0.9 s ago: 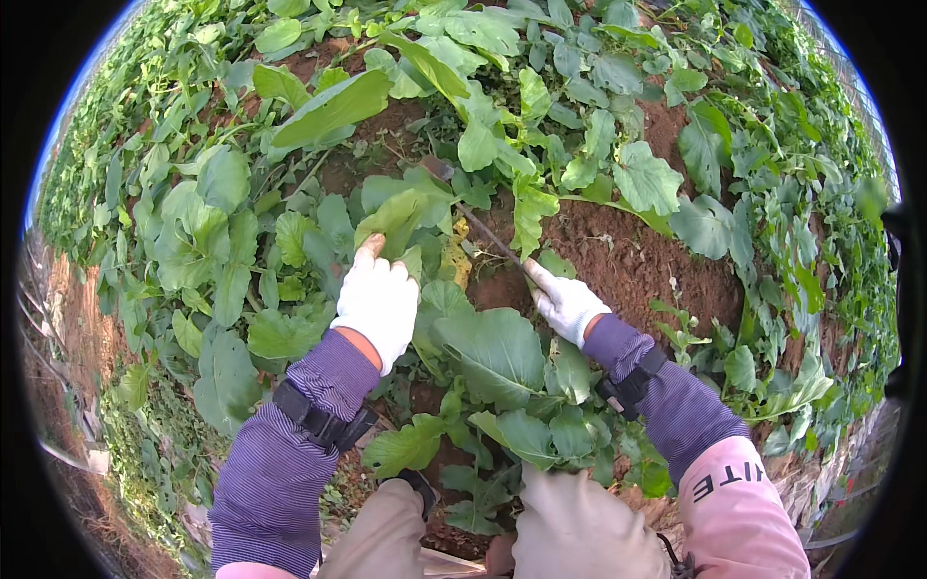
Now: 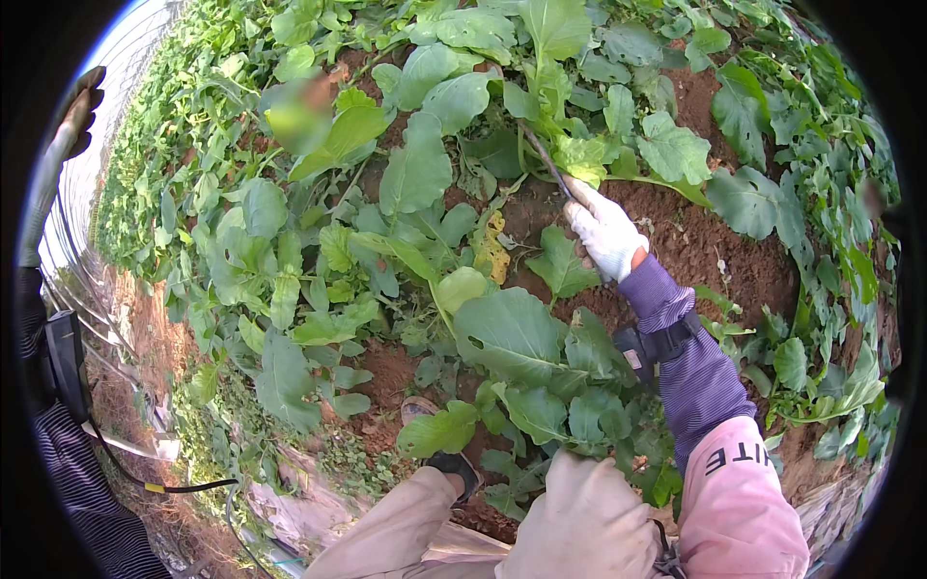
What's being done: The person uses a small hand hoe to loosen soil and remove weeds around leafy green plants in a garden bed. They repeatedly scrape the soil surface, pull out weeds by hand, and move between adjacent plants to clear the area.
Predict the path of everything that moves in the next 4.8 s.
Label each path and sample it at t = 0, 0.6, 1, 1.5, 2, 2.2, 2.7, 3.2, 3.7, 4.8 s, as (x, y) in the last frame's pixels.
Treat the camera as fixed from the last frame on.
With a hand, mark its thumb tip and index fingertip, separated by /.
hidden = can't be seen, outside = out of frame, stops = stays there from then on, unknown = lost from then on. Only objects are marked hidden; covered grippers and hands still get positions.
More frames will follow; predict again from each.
small hand hoe with thin handle: (543, 156) (565, 144) (568, 143) (574, 138) (566, 137) (566, 137) (560, 139) (564, 141) (542, 145) hidden
bunch of weeds with a yellow leaf: (491, 246) (477, 242) (471, 241) (465, 239) (383, 198) (360, 225) (505, 233) (429, 208) (459, 289) (435, 332)
left hand: (120, 105)/(140, 78) (544, 222)/(534, 209) (502, 184)/(501, 162) (471, 209)/(461, 195) (358, 190)/(352, 184) (328, 213)/(332, 199) (492, 242)/(480, 214) (428, 196)/(417, 192) (514, 292)/(513, 289) (481, 346)/(479, 343)
right hand: (587, 211)/(583, 184) (601, 211)/(598, 187) (602, 211)/(600, 186) (602, 207)/(601, 182) (592, 200)/(594, 179) (596, 202)/(598, 178) (588, 204)/(588, 180) (592, 208)/(590, 181) (592, 228)/(588, 187) (709, 364)/(684, 323)

